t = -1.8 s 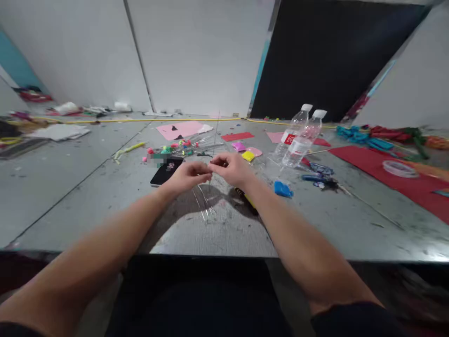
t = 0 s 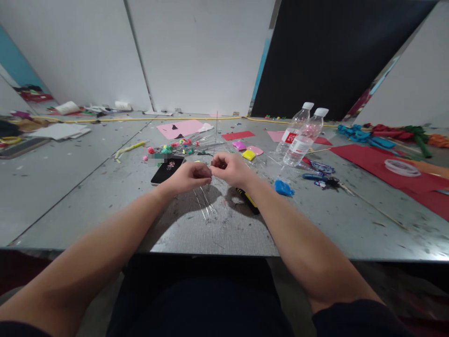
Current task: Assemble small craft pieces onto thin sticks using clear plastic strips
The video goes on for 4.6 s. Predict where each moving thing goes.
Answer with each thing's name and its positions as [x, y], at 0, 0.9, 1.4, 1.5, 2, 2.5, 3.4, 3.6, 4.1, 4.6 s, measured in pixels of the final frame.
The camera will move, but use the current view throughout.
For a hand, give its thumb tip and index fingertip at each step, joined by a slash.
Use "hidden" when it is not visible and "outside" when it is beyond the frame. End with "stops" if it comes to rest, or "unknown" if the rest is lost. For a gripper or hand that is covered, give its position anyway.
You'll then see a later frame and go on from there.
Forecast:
bundle of thin metal sticks: [213, 161] [213, 160] [212, 162] [212, 163] [211, 165] [209, 167] [203, 165] [204, 166] [205, 169] [205, 169]
left hand: [211, 182]/[207, 180] [210, 184]/[209, 183] [211, 183]/[207, 183] [211, 180]/[208, 180] [210, 163]/[208, 163] [210, 166]/[207, 170] [205, 163]/[200, 167] [207, 163]/[201, 166] [210, 166]/[206, 162] [209, 170]/[205, 168]
right hand: [211, 170]/[214, 169] [211, 168]/[215, 169] [212, 168]/[215, 169] [211, 168]/[214, 169] [209, 170]/[215, 172] [210, 175]/[211, 175] [206, 184]/[205, 185] [206, 186]/[205, 188] stops

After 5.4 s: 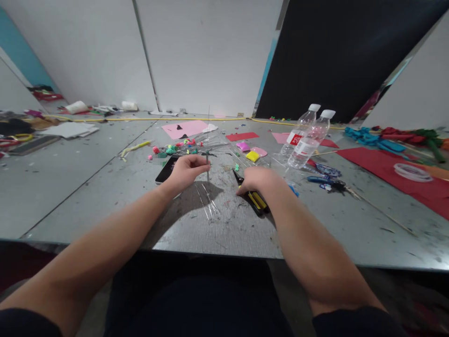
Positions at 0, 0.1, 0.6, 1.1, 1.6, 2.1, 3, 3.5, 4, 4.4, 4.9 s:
black and yellow pliers: [253, 196] [252, 194] [231, 154] [223, 152] [228, 150] [234, 151] [226, 151] [228, 150] [225, 151] [229, 150] [227, 156]
right hand: [236, 194]/[243, 185] [236, 195]/[243, 186] [230, 156]/[231, 157] [222, 164]/[224, 161] [224, 163]/[224, 160] [225, 169]/[227, 168] [220, 161]/[223, 164] [224, 155]/[228, 163] [225, 160]/[224, 162] [224, 162]/[231, 165] [218, 162]/[221, 172]

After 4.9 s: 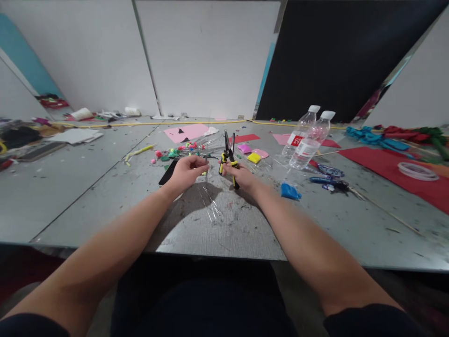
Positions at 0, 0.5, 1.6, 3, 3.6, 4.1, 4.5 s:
black and yellow pliers: [229, 158] [232, 152] [230, 163] [231, 161] [230, 160] [233, 156] [244, 168]
right hand: [221, 165]/[224, 175] [231, 160]/[232, 160] [240, 174]/[240, 173] [245, 167]/[241, 162] [246, 163]/[239, 161] [242, 161]/[240, 157] [239, 175]/[251, 171]

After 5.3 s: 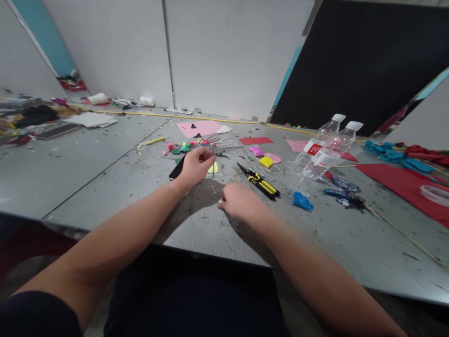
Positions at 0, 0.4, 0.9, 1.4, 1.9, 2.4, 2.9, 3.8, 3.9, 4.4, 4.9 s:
bundle of thin metal sticks: [214, 160] [214, 161] [213, 161] [221, 166] [222, 166] stops
few short shiny sticks: [217, 194] [226, 192] [229, 170] [225, 168] [223, 169] hidden hidden hidden hidden hidden hidden
left hand: [215, 158]/[213, 159] [215, 158]/[213, 159] [216, 158]/[212, 159] [225, 169]/[221, 168] [225, 172]/[222, 169] [226, 169]/[221, 167] [223, 170]/[224, 170] [227, 171]/[224, 172] [226, 171]/[224, 173] [225, 174]/[222, 176] [222, 174]/[222, 177]
right hand: [218, 207]/[223, 203] [231, 200]/[227, 199] [230, 180]/[232, 183] [221, 176]/[224, 178] [222, 177]/[221, 178] [220, 175]/[218, 174] [220, 176]/[216, 179] [225, 164]/[220, 152] [225, 165]/[219, 154] [225, 165]/[220, 152] [224, 163]/[221, 161]

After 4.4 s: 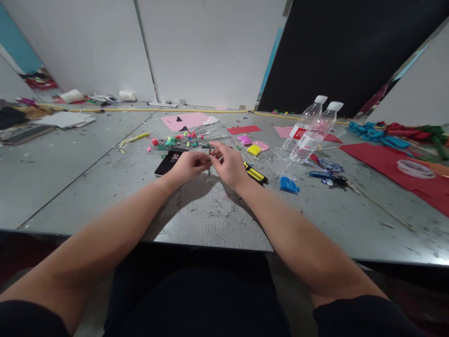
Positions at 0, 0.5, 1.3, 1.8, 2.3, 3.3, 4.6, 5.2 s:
left hand: [211, 166]/[209, 168] [209, 167]/[209, 169] [207, 160]/[201, 163] [205, 158]/[200, 161] unknown
right hand: [211, 157]/[205, 144] [210, 156]/[207, 154] [214, 178]/[216, 181] [218, 189]/[216, 190] [220, 192]/[221, 193] [213, 168]/[217, 169] [212, 167]/[215, 170] [209, 159]/[211, 164]

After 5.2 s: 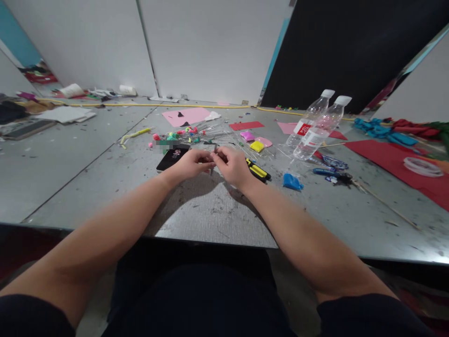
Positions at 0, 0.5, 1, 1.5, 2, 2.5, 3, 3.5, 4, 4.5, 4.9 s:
bundle of thin metal sticks: [213, 159] [214, 157] [216, 158] [217, 159] [216, 160] [215, 161] [215, 161] [220, 160] [216, 171] [212, 173] [215, 183]
left hand: [218, 167]/[213, 168] [214, 171]/[213, 173] [216, 170]/[212, 172] [217, 173]/[216, 173] [216, 173]/[212, 172] [215, 173]/[212, 173] [214, 172]/[210, 174] [218, 170]/[214, 174] [202, 172]/[204, 176] [200, 173]/[200, 176] [201, 185]/[206, 187]
right hand: [211, 154]/[213, 160] [211, 156]/[217, 163] [212, 152]/[219, 159] [213, 152]/[221, 162] [211, 150]/[219, 162] [210, 151]/[220, 161] [212, 147]/[220, 160] [214, 145]/[224, 158] [235, 156]/[240, 155] [238, 151]/[242, 152] [226, 139]/[224, 138]

